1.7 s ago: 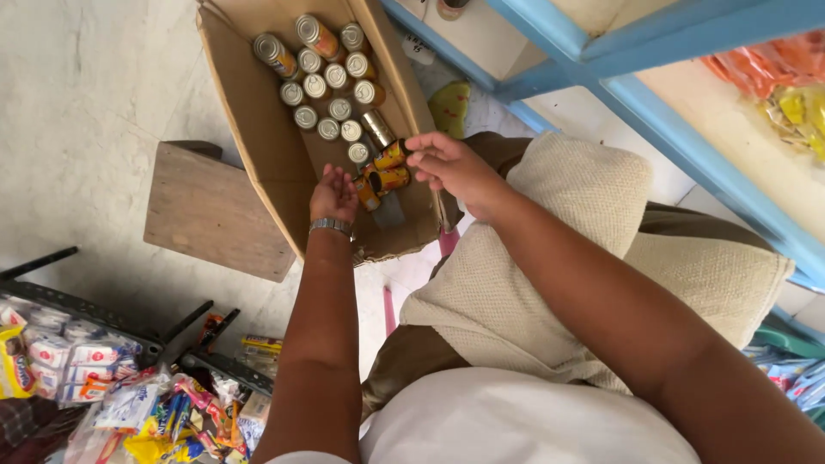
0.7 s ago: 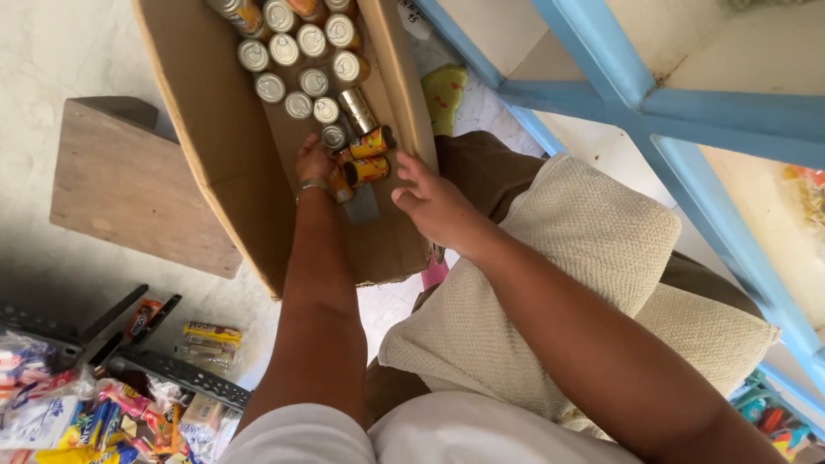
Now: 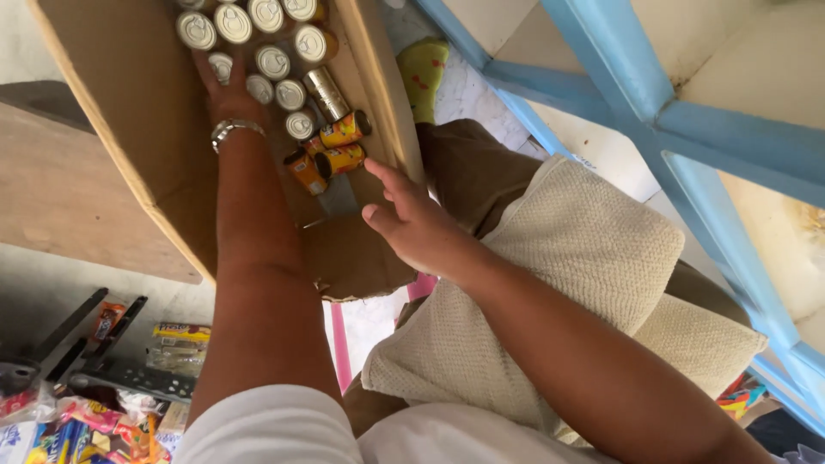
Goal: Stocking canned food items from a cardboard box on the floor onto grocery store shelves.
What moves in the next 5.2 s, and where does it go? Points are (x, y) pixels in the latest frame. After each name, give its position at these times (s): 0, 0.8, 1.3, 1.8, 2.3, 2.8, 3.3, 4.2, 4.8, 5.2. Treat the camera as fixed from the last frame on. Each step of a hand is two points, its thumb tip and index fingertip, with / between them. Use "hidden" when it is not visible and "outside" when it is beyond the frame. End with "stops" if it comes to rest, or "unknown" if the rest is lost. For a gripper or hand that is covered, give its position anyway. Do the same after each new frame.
yellow Argentina can with red food picture: (222, 68) (234, 96) (239, 97) (295, 124) (335, 192) (352, 189) (351, 213) (523, 253) (734, 325) outside
left hand: (239, 90)/(227, 36) (252, 98)/(220, 78) (248, 115)/(221, 96) (262, 148)/(262, 136) (303, 246)/(332, 232) (384, 357)/(354, 292) (417, 419)/(400, 370) outside/(727, 444) outside outside
right hand: (364, 213)/(367, 164) (367, 212)/(366, 164) (372, 226)/(369, 181) (377, 231)/(374, 180) (383, 255)/(402, 239) (434, 260)/(435, 250) (487, 372)/(483, 320) outside/(699, 462) outside outside

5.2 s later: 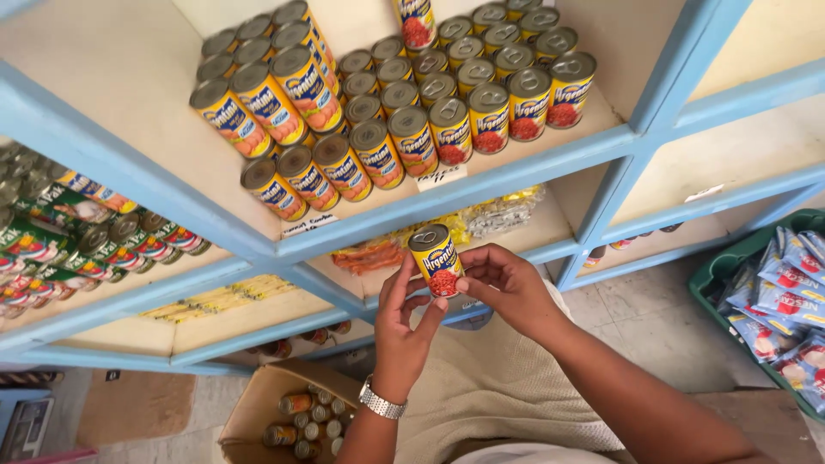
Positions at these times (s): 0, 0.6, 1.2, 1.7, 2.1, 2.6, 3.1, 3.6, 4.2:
yellow Argentina can with red food picture: (437, 260) (455, 151) (442, 40) (436, 27) (430, 29) (426, 28) (424, 25) (417, 19) (415, 21)
left hand: (443, 303)/(409, 254) (450, 205)/(422, 145) (434, 74)/(430, 35) (427, 72)/(412, 15) (428, 80)/(412, 23) (428, 87)/(406, 23) (428, 85)/(409, 32) (424, 85)/(417, 36) (423, 84)/(412, 40)
right hand: (462, 284)/(458, 262) (478, 188)/(484, 152) (463, 68)/(471, 32) (456, 55)/(465, 19) (448, 52)/(460, 22) (454, 50)/(456, 22) (458, 48)/(452, 38) (455, 55)/(439, 35) (452, 67)/(435, 35)

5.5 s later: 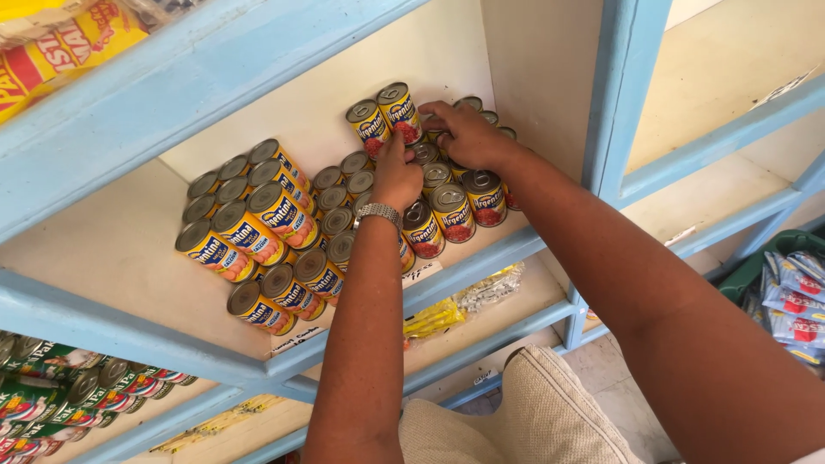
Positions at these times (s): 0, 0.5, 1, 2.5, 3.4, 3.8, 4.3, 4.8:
left hand: (412, 166)/(396, 127) (410, 154)/(399, 129) (451, 329)/(460, 313) outside outside outside outside outside
right hand: (445, 139)/(422, 110) (447, 129)/(427, 101) (466, 110)/(457, 78) (534, 417)/(528, 410) (516, 411)/(508, 407) (505, 412)/(498, 408) (440, 444)/(425, 426) outside

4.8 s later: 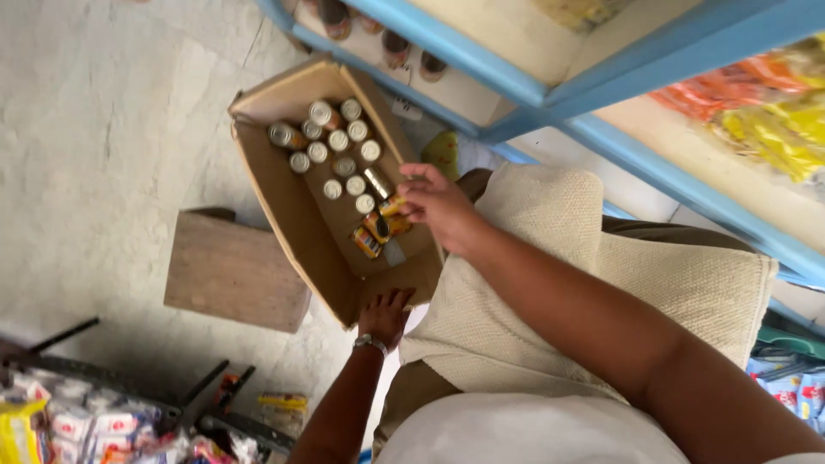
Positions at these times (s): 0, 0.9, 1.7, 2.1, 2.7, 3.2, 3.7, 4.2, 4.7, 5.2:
yellow Argentina can with red food picture: (344, 166) (344, 166) (359, 170) (367, 171) (372, 191) (390, 221) (420, 227) (562, 248) (754, 320) outside
left hand: (409, 312)/(412, 288) (356, 196)/(348, 174) (367, 170)/(362, 157) (378, 177)/(359, 162) (355, 192)/(354, 183) (363, 223)/(353, 215) (407, 249)/(380, 217) (573, 282)/(549, 216) (749, 367)/(754, 292) outside
right hand: (402, 189)/(402, 172) (393, 197)/(390, 186) (398, 204)/(396, 195) (394, 201)/(391, 192) (406, 207)/(407, 197) (404, 229)/(404, 202) (449, 237)/(438, 211) (582, 295)/(578, 256) (760, 379)/(771, 326) outside

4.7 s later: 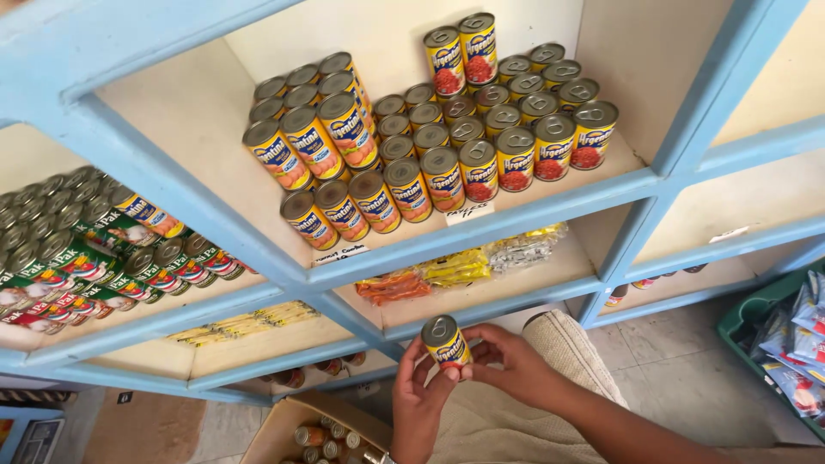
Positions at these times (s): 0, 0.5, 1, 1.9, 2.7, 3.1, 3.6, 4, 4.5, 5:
yellow Argentina can with red food picture: (447, 345) (490, 260) (509, 99) (490, 66) (479, 52) (480, 47) (479, 47) (477, 50) (486, 52) (486, 52)
left hand: (454, 372)/(429, 335) (482, 300)/(458, 245) (489, 140)/(476, 95) (473, 106)/(469, 60) (471, 108)/(474, 68) (475, 109)/(477, 61) (475, 109)/(473, 65) (468, 106)/(472, 70) (464, 197)/(482, 180) (432, 349)/(450, 336)
right hand: (463, 373)/(456, 340) (505, 292)/(499, 250) (517, 135)/(518, 90) (501, 86)/(503, 56) (501, 77)/(499, 53) (505, 76)/(496, 48) (505, 73)/(500, 40) (508, 74)/(500, 41) (531, 48)/(523, 26) (557, 110)/(552, 76)

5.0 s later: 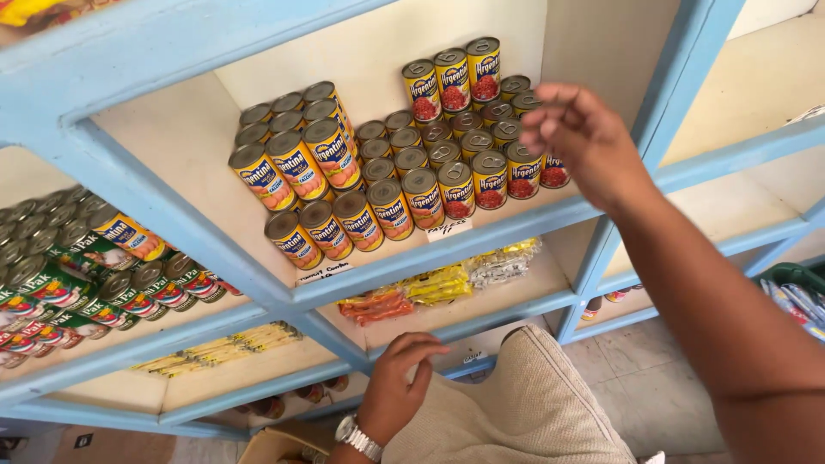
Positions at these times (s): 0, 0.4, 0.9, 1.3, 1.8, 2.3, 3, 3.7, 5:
left hand: (428, 365)/(447, 351) (399, 404)/(407, 388) (394, 436)/(384, 411) (405, 443)/(370, 423) outside/(379, 447) outside outside outside outside
right hand: (546, 125)/(540, 94) (489, 307)/(475, 287) (428, 383)/(414, 370) (392, 458)/(369, 435) (383, 444)/(368, 438) (394, 427)/(380, 423) (359, 419)/(343, 415) (304, 436)/(301, 435) outside

